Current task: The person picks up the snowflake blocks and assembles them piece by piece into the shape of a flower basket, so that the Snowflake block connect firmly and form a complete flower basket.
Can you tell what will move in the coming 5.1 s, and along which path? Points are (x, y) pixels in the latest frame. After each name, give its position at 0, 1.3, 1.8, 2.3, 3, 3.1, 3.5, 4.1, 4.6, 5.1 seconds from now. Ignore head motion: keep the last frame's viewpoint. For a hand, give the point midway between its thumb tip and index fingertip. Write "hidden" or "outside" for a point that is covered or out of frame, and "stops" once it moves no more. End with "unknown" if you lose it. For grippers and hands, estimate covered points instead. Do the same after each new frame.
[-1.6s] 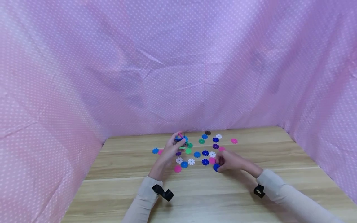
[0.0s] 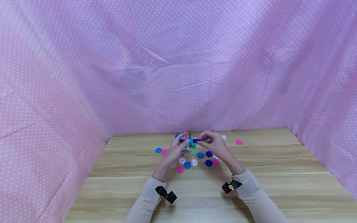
multicolored snowflake block assembly: (187, 142) (188, 142) (187, 143) (187, 143) (188, 141) (188, 140) (186, 139) (181, 139) (182, 140) (184, 141)
right hand: (197, 142) (196, 143) (194, 144) (195, 144) (195, 143) (195, 142) (193, 144) (204, 149) (215, 164) (216, 167)

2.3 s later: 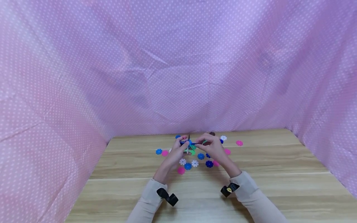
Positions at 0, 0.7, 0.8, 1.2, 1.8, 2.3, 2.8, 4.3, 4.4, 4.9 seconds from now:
multicolored snowflake block assembly: (187, 144) (189, 142) (188, 141) (187, 140) (182, 140) (183, 141) (185, 141) (187, 143) stops
pink snowflake block: (216, 164) (216, 164) (216, 164) (216, 164) (216, 164) (216, 164) (218, 165) (194, 142) stops
right hand: (195, 145) (196, 143) (195, 143) (193, 145) (204, 150) (216, 164) (217, 167) (196, 143) stops

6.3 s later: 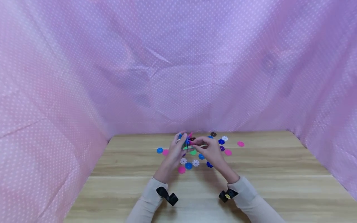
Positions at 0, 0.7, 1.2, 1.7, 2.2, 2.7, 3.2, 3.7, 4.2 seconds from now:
dark blue snowflake block: (210, 164) (210, 164) (210, 164) (212, 165) (203, 144) (199, 143) stops
left hand: (186, 134) (181, 134) (183, 136) (187, 140) (190, 142) stops
right hand: (191, 145) (201, 150) (208, 163) (211, 167) (203, 144) (198, 142) stops

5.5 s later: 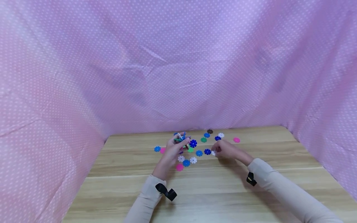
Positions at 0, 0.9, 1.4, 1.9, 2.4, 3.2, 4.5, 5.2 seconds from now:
dark blue snowflake block: (193, 144) (193, 146) (193, 148) (194, 147) (194, 148) (191, 147) (181, 148) (181, 148)
white snowflake block: (214, 153) (210, 153) (198, 138) (195, 139) (195, 140) (192, 139) (188, 144) (188, 143)
right hand: (213, 154) (209, 154) (197, 137) (194, 139) (194, 139) (191, 139) (204, 148) (205, 153)

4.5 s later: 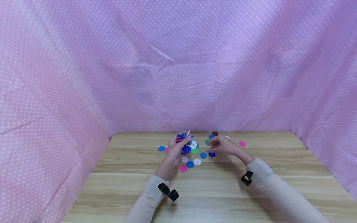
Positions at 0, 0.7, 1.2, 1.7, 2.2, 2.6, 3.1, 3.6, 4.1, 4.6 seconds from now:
white snowflake block: (193, 145) (193, 145) (194, 146) (195, 146) (195, 147) (195, 148) (195, 148) (191, 148) (186, 147) (185, 148)
dark blue snowflake block: (212, 154) (211, 153) (213, 155) (204, 140) (199, 139) (198, 140) (197, 139) (196, 141) (192, 143) (192, 144)
right hand: (209, 150) (209, 155) (212, 156) (203, 139) (198, 138) (197, 139) (196, 140) (195, 141) (195, 143) (202, 152)

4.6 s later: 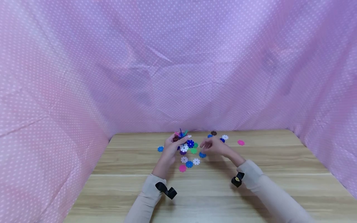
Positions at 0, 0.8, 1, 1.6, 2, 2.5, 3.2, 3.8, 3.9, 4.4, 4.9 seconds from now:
multicolored snowflake block assembly: (182, 140) (184, 141) (184, 141) (185, 142) (186, 144) (187, 144) (187, 144) (188, 143) (188, 143) (189, 142) (186, 142)
light blue snowflake block: (202, 155) (205, 157) (206, 159) (203, 142) (198, 141) stops
left hand: (185, 136) (186, 137) (186, 137) (188, 139) (189, 141) (189, 141) (190, 141) (190, 140) (190, 141) (188, 138) (187, 137)
right hand: (201, 151) (203, 159) (205, 159) (202, 142) (197, 140) stops

